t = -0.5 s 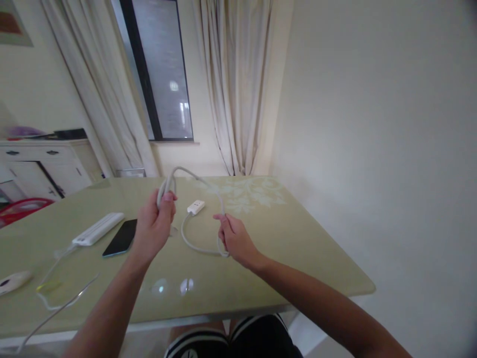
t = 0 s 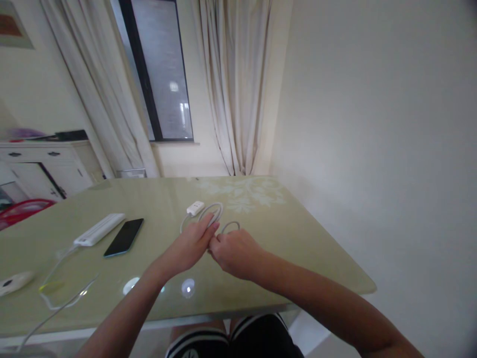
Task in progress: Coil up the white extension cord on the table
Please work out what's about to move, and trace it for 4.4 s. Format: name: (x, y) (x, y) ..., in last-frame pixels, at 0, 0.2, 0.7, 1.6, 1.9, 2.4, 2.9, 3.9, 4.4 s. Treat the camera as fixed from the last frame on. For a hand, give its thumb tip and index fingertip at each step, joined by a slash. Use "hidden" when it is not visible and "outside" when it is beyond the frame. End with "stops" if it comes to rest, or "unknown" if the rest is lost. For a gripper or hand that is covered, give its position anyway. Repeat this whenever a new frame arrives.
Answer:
white extension cord: (210, 215) (212, 234) (209, 227) (200, 223) (189, 213) (196, 214) (199, 223) (206, 241) (216, 253)
right hand: (211, 250)/(215, 245) (214, 243)/(223, 236) (226, 212)/(232, 212) (255, 190)/(259, 193) (254, 193)/(258, 198) (218, 222)/(227, 225) (200, 266)/(206, 268) (207, 219)/(218, 221) (203, 237)/(201, 226)

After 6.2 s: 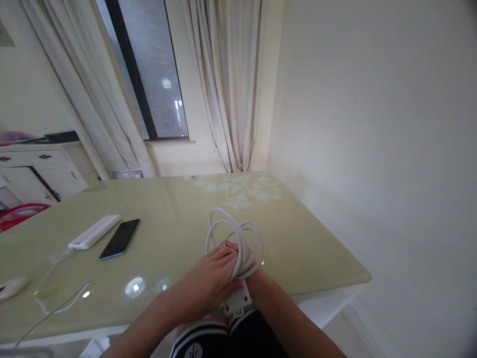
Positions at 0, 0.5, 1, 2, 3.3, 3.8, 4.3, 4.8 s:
white extension cord: (238, 254) (229, 256) (209, 266) (212, 257) (238, 213) (262, 193) (247, 187) (247, 187)
left hand: (243, 284)/(254, 268) (228, 255)/(234, 259) (213, 241)/(209, 261) (184, 248)/(202, 241) (230, 204)/(233, 208) (237, 212)/(237, 209) (240, 220)/(244, 216) (235, 224)/(240, 220)
right hand: (225, 240)/(225, 257) (222, 241)/(214, 260) (222, 246)/(218, 245) (235, 232)/(236, 238) (253, 204)/(253, 208) (279, 194)/(280, 194) (248, 206)/(246, 197) (233, 218)/(231, 215)

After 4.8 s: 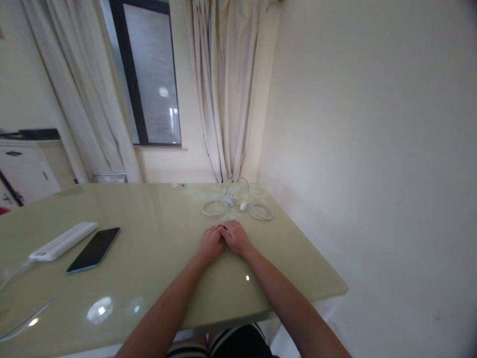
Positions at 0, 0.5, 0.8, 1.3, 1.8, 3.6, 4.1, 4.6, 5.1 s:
white extension cord: (238, 202) (238, 202) (236, 189) (234, 167) (240, 182) (226, 236) (219, 204) (223, 231) (225, 246)
left hand: (221, 237)/(227, 232) (213, 226)/(217, 214) (216, 212)/(215, 213) (204, 166)/(208, 171) (225, 163)/(225, 166) unknown
right hand: (220, 229)/(218, 227) (252, 211)/(255, 203) (258, 217)/(257, 216) (253, 209)/(252, 209) (264, 197)/(265, 200) (318, 177)/(321, 175) (345, 175)/(350, 175) unknown

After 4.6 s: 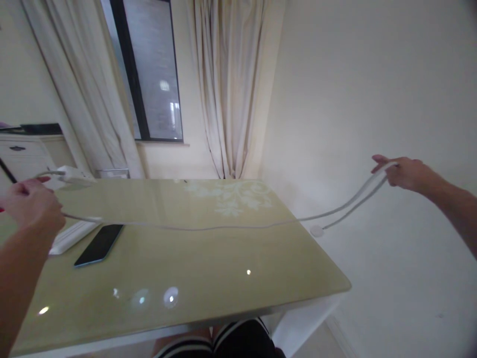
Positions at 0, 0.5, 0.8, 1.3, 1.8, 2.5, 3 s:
white extension cord: (233, 222) (231, 244) (219, 251) (229, 236) (230, 231) (232, 229) (233, 224)

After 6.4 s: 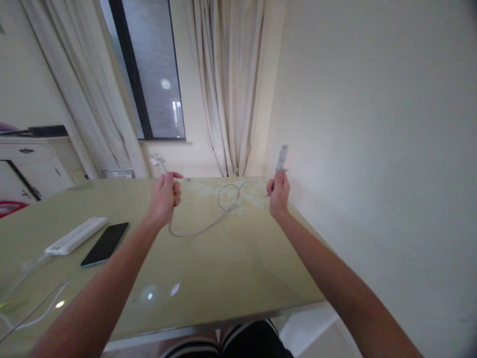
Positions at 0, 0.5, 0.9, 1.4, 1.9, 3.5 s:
white extension cord: (226, 209) (227, 212) (223, 215) (222, 213) (223, 212) (225, 220)
left hand: (174, 171)/(180, 178) (236, 219)/(238, 223) (233, 223)/(230, 230) (224, 217)/(227, 225) (237, 231)/(229, 226) (211, 212)/(215, 219)
right hand: (278, 170)/(274, 181) (233, 218)/(232, 227) unknown

